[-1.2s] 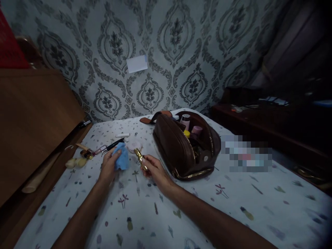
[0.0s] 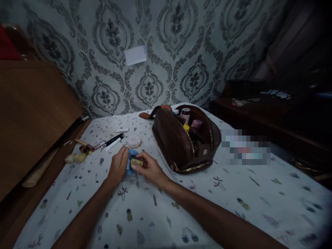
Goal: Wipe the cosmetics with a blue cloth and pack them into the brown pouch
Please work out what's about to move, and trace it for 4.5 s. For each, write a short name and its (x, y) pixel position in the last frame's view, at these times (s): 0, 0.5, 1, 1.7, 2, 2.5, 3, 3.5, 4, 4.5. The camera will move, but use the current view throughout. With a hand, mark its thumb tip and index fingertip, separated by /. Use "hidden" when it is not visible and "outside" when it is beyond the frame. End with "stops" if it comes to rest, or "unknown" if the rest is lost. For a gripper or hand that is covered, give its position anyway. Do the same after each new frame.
blue cloth: (131, 160) (132, 162) (127, 161) (134, 156) (134, 158) (135, 164) (142, 157) (166, 151) (181, 145) (180, 147)
gold cosmetic tube: (137, 163) (137, 164) (133, 164) (137, 153) (137, 154) (137, 164) (148, 167) (196, 169) (239, 130) (200, 137)
left hand: (129, 150)/(128, 159) (129, 150)/(127, 159) (119, 145)/(125, 153) (140, 156)/(139, 149) unknown
right hand: (132, 165)/(135, 161) (133, 162)/(138, 168) (134, 157)/(136, 168) (138, 158)/(145, 161) (140, 152)/(140, 168) (138, 156)/(140, 157) (149, 174)/(145, 171) (206, 176)/(193, 170) (248, 130)/(245, 123) (201, 139)/(197, 136)

